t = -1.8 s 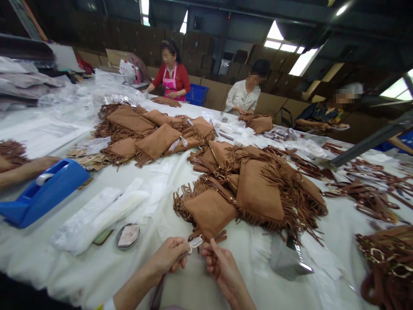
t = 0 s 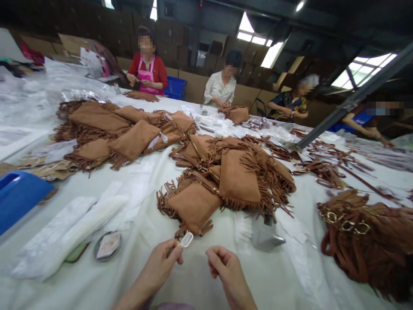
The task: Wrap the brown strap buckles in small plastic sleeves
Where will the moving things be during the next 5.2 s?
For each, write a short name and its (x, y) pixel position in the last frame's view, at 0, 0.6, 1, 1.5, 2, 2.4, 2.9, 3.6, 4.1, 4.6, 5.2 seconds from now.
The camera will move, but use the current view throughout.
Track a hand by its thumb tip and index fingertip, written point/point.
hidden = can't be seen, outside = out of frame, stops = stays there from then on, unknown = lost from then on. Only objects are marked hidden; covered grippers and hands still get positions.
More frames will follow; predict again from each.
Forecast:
brown fringed suede pouch with wrist strap: (193, 205) (193, 204) (193, 205) (194, 205) (195, 204) (195, 204) (195, 204) (195, 204) (195, 204) (192, 196) (192, 199)
translucent plastic strap sleeve: (186, 241) (187, 239) (188, 239) (187, 240) (184, 239) (183, 239) (187, 245) (185, 267) (185, 267) (163, 260) hidden
left hand: (184, 243)/(183, 257) (183, 247)/(184, 257) (184, 247)/(185, 257) (184, 244)/(182, 238) (183, 241)/(182, 246) (181, 242)/(182, 244) (186, 245)/(181, 239) (184, 224)/(186, 229) (190, 224)/(184, 217) (181, 219)/(180, 201) (183, 232)/(187, 250)
right hand: (209, 248)/(209, 257) (184, 240)/(188, 254) (186, 241)/(190, 255) (185, 240)/(189, 253) (185, 245)/(183, 248) (186, 247)/(186, 235) (189, 229)/(183, 232) (207, 234)/(209, 220) (199, 238)/(199, 243) (179, 231)/(178, 239) (193, 228)/(191, 246)

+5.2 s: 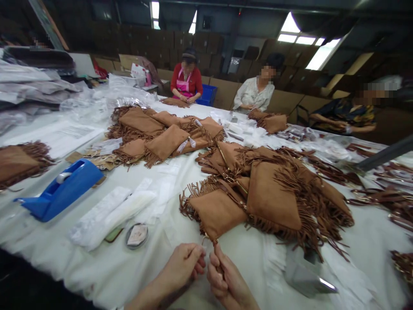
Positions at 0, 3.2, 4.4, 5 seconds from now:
translucent plastic strap sleeve: hidden (196, 283) (185, 279) (190, 275)
left hand: (205, 245)/(207, 265) (200, 265)/(202, 266) (142, 242)/(144, 228) (194, 254)/(195, 253)
right hand: (216, 243)/(212, 262) (204, 264)/(205, 277) (201, 262)/(200, 276) (206, 258)/(202, 275)

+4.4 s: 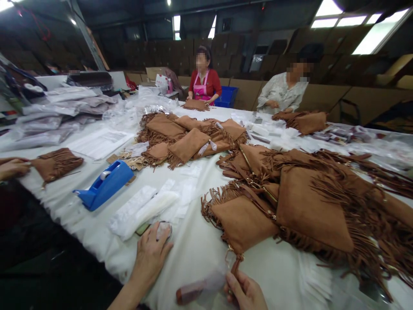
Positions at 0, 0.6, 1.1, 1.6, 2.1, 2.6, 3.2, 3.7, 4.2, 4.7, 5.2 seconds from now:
brown fringed suede pouch with wrist strap: (244, 223) (242, 223) (242, 223) (241, 222) (241, 221) (241, 220) (242, 221) (242, 222) (241, 222) (236, 211) (233, 215)
translucent plastic strap sleeve: (208, 285) (215, 283) (206, 288) (219, 283) (218, 282) (210, 293) (211, 291) (212, 290) (211, 294) (210, 287) (218, 281)
left hand: (166, 240)/(168, 228) (219, 261)/(219, 260) (216, 273)/(215, 276) (216, 282)/(215, 288) (216, 287)/(217, 292) (219, 282)/(218, 290) (233, 276)/(228, 287) (230, 282)/(224, 284) (236, 275)/(225, 279) (222, 254)/(216, 266) (224, 247)/(223, 260)
right hand: (226, 270)/(224, 285) (231, 268)/(227, 285) (225, 263)/(226, 279) (231, 263)/(228, 266) (228, 263)/(225, 266) (227, 262)/(225, 269) (228, 261)/(226, 272) (232, 257)/(226, 269) (241, 253)/(233, 260) (219, 226)/(221, 235) (222, 237)/(225, 246)

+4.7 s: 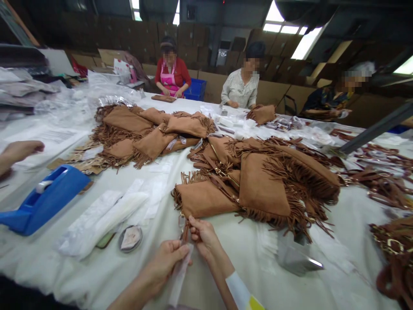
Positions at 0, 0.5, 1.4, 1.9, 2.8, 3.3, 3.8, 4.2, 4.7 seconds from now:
brown fringed suede pouch with wrist strap: (204, 199) (203, 203) (199, 205) (222, 203) (219, 219) stops
translucent plastic strap sleeve: (179, 277) (188, 270) hidden hidden (140, 266) stops
left hand: (191, 242)/(188, 255) (195, 235)/(195, 247) (188, 232)/(186, 235) (183, 236)/(182, 241) (190, 241)/(189, 247) (182, 238)/(187, 246) unknown
right hand: (189, 216)/(192, 225) (193, 226)/(196, 233) (205, 203)/(207, 212) (195, 220)/(192, 224) (186, 250)/(187, 256) (187, 242)/(185, 254) (186, 241)/(185, 252) (182, 242)/(186, 253) (183, 247)/(183, 254)

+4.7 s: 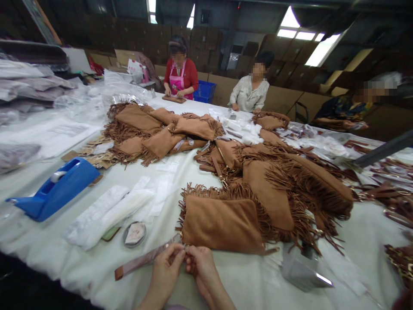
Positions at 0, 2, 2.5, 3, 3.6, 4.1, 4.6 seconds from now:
right hand: (185, 248)/(185, 256) (334, 285)/(326, 287) (305, 307)/outside (192, 257)/(192, 266) (189, 254)/(190, 265) stops

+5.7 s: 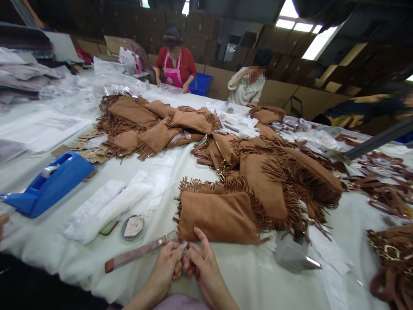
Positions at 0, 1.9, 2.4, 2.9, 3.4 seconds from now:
brown fringed suede pouch with wrist strap: (217, 217) hidden (135, 109) stops
brown fringed suede pouch with wrist strap: (264, 184) (264, 184) (261, 181) (242, 170) (219, 171)
right hand: (192, 246)/(196, 229) (263, 223)/(266, 221) (261, 188)/(261, 187) (267, 184)/(253, 177) (232, 183)/(232, 181)

